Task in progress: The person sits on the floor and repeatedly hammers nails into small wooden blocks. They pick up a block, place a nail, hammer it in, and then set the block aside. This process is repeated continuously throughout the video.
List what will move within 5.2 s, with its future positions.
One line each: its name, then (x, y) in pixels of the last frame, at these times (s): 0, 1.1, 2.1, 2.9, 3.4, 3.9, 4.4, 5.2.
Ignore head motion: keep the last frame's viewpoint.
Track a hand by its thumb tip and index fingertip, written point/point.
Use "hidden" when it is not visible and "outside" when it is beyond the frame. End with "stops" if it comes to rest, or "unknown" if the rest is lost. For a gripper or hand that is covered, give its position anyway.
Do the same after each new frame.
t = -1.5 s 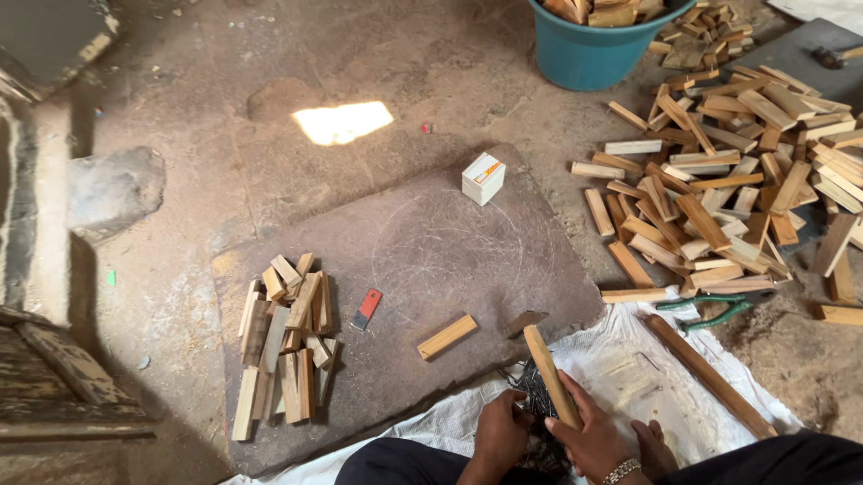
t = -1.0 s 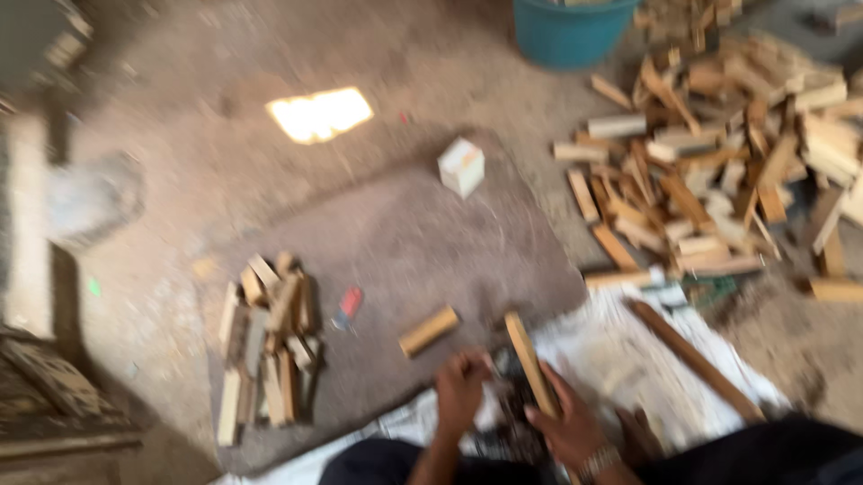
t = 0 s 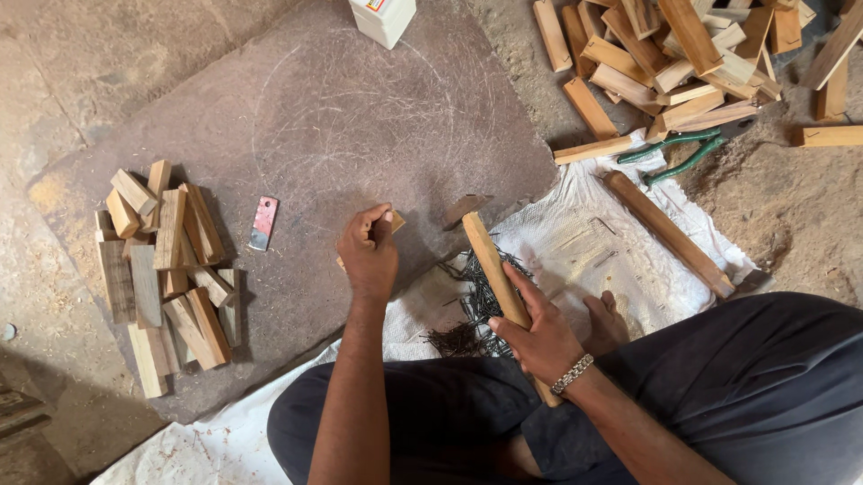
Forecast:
hammer with wooden handle: (494, 269) (441, 239) (433, 233) (471, 254) (493, 265) (495, 262) (490, 273) (455, 235)
golden wooden block: (388, 225) (379, 232) (375, 235) (431, 126) (628, 75) stops
orange-brown wooden block: (209, 326) (209, 326) (209, 326) (209, 326) (209, 326) (200, 309) (378, 234) (363, 242)
left hand: (388, 214)/(386, 211) (402, 217)/(367, 185) (386, 223)/(348, 186) (454, 145)/(440, 124) (329, 261)/(313, 249) (224, 306)/(223, 309) (357, 236)/(363, 227) (480, 304)/(477, 296)
right hand: (491, 324)/(508, 264) (466, 300)/(462, 245) (471, 296)/(465, 246) (463, 289)/(476, 242) (488, 301)/(497, 253) (491, 297)/(500, 252) (485, 313)/(497, 261) (468, 289)/(472, 232)

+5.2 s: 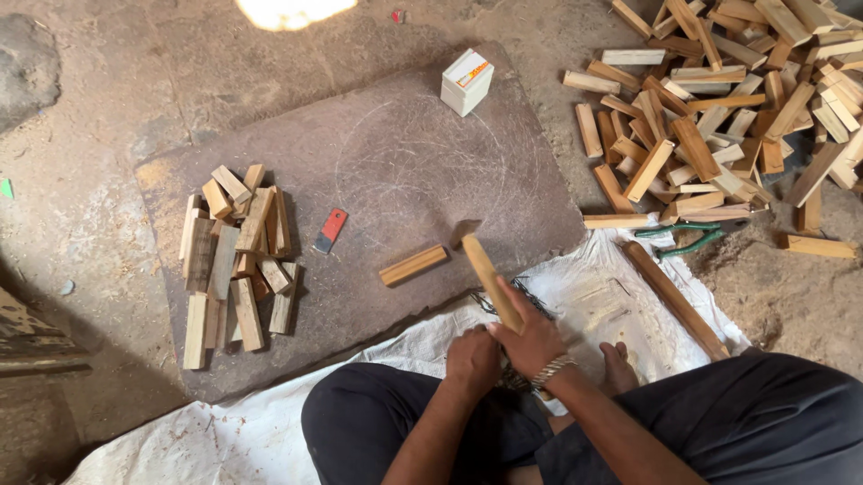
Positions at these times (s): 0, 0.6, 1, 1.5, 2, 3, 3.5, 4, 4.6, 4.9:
hammer with wooden handle: (488, 278) (523, 308) (518, 312) (515, 319) (522, 319) (482, 257) (482, 259) (503, 294) (513, 298) (513, 296)
orange-brown wooden block: (413, 265) (413, 265) (413, 265) (413, 269) (414, 269) (412, 266) (417, 265) (415, 261) (462, 275) (453, 252)
left hand: (495, 351)/(492, 342) (490, 332)/(487, 331) (442, 287)/(440, 276) (426, 255)/(426, 252) (429, 257)/(429, 253) (440, 262)/(406, 222) (427, 263)/(400, 220) (424, 255)/(412, 229) (430, 282)/(432, 255) (421, 265)/(423, 252)
right hand: (492, 328)/(503, 278) (519, 352)/(532, 303) (511, 353)/(525, 305) (509, 363)/(526, 314) (514, 364)/(531, 315) (499, 323)/(506, 275) (496, 326)/(503, 281) (506, 349)/(517, 299) (502, 331)/(517, 284) (499, 329)/(514, 282)

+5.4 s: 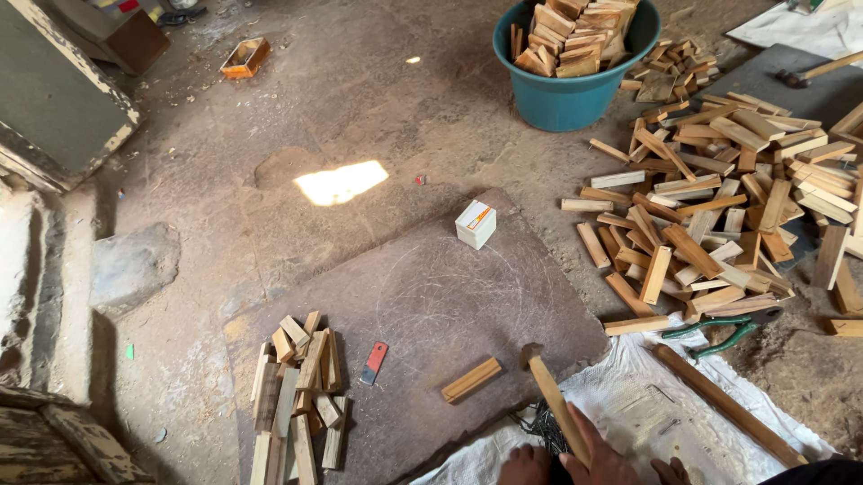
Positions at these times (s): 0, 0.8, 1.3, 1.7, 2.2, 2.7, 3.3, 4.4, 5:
hammer with wooden handle: (556, 401) (560, 427) (555, 429) (555, 430) (558, 435) (561, 434) (555, 422) (526, 385) (531, 410)
left hand: (560, 456)/(545, 437) outside/(555, 480) (539, 466)/(536, 466) (484, 417)/(478, 407) (471, 380)/(470, 377) (477, 380)/(476, 378) (481, 382)/(479, 375) (489, 386)/(468, 359) (480, 387)/(457, 354)
right hand: (554, 448)/(567, 393) (566, 481)/(575, 425) (559, 484)/(570, 427) (557, 484)/(568, 427) outside/(571, 433) outside/(574, 432) (553, 474)/(564, 413) (547, 456)/(543, 398) (543, 452)/(538, 408)

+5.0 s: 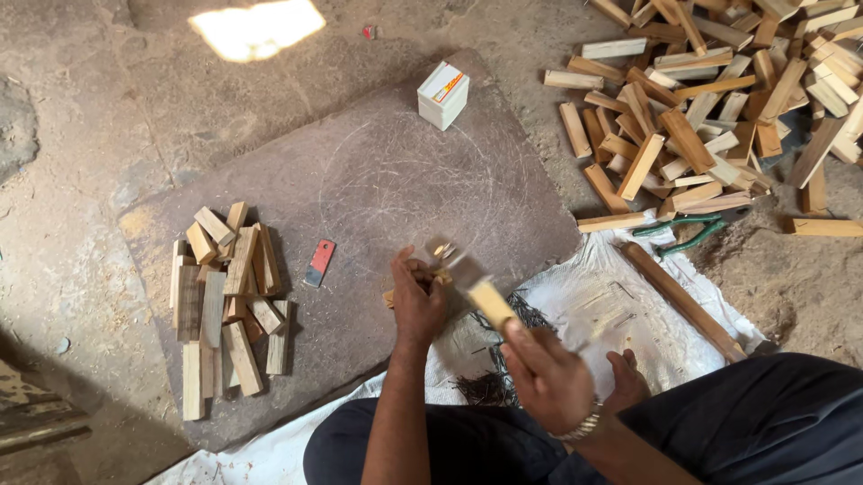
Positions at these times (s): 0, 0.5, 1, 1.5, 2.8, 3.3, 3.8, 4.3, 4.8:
hammer with wooden handle: (494, 307) (511, 318) (505, 317) (510, 325) (495, 287) (506, 306) stops
orange-brown wooden block: (417, 287) (420, 281) (517, 172) (645, 179) stops
pale wooden block: (278, 338) (278, 338) (278, 338) (278, 319) (405, 280) stops
left hand: (436, 280)/(411, 246) (430, 276)/(421, 248) (523, 197)/(498, 181) (296, 334)/(277, 331) (511, 364)/(500, 350) (521, 359)/(508, 347) (514, 351)/(501, 346) (501, 343)/(497, 328) (497, 332)/(497, 332)

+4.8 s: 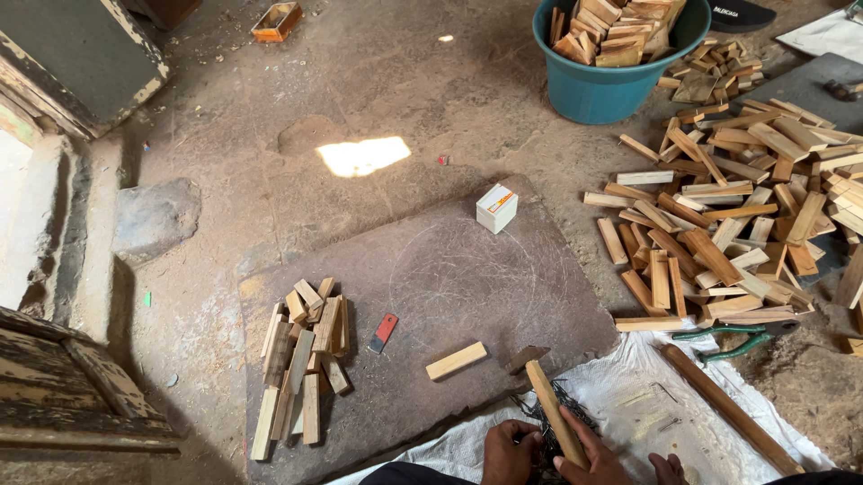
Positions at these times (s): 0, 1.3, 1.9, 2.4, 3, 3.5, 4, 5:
hammer with wooden handle: (549, 404) (555, 422) (559, 431) (559, 430) (544, 401) (522, 365) (524, 362) (560, 402)
left hand: (541, 428)/(541, 428) (471, 370)/(469, 363) (477, 355)/(477, 352) (477, 355)/(477, 352) (484, 360)/(472, 337) (485, 361)/(462, 328) (481, 363)/(454, 326) (458, 375)/(445, 364)
right hand: (548, 449)/(554, 394) (556, 473)/(564, 414) (558, 484)/(568, 426) (559, 482)/(570, 425) (557, 465)/(560, 407) (542, 429)/(540, 377) (546, 428)/(543, 383) (553, 455)/(566, 396)

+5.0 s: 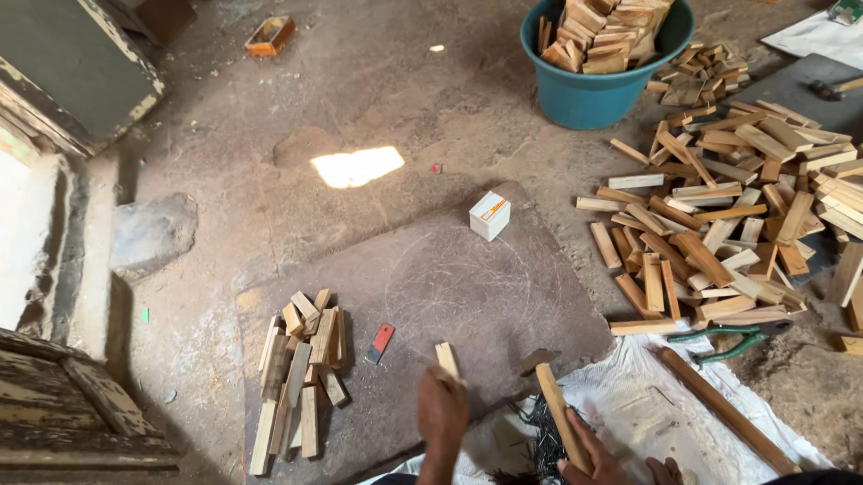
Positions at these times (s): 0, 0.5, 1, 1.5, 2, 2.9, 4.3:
hammer with wooden handle: (558, 407) (555, 408) (558, 398) (547, 407) (552, 410) (549, 416) (553, 431)
pale wooden block: (449, 366) (476, 362) (457, 371) (457, 371) (457, 371) (457, 371) (466, 369)
left hand: (456, 382)/(443, 371) (463, 373)/(464, 359) (545, 468)/(533, 451) (564, 473)/(551, 458) (553, 461)/(544, 450) (517, 414)/(517, 406) (473, 371)/(474, 363)
right hand: (553, 460)/(564, 400) (539, 445)/(554, 387) (558, 451)/(571, 392) (560, 461)/(562, 400) (554, 460)/(563, 408) (544, 460)/(559, 416) (551, 472)/(558, 431)

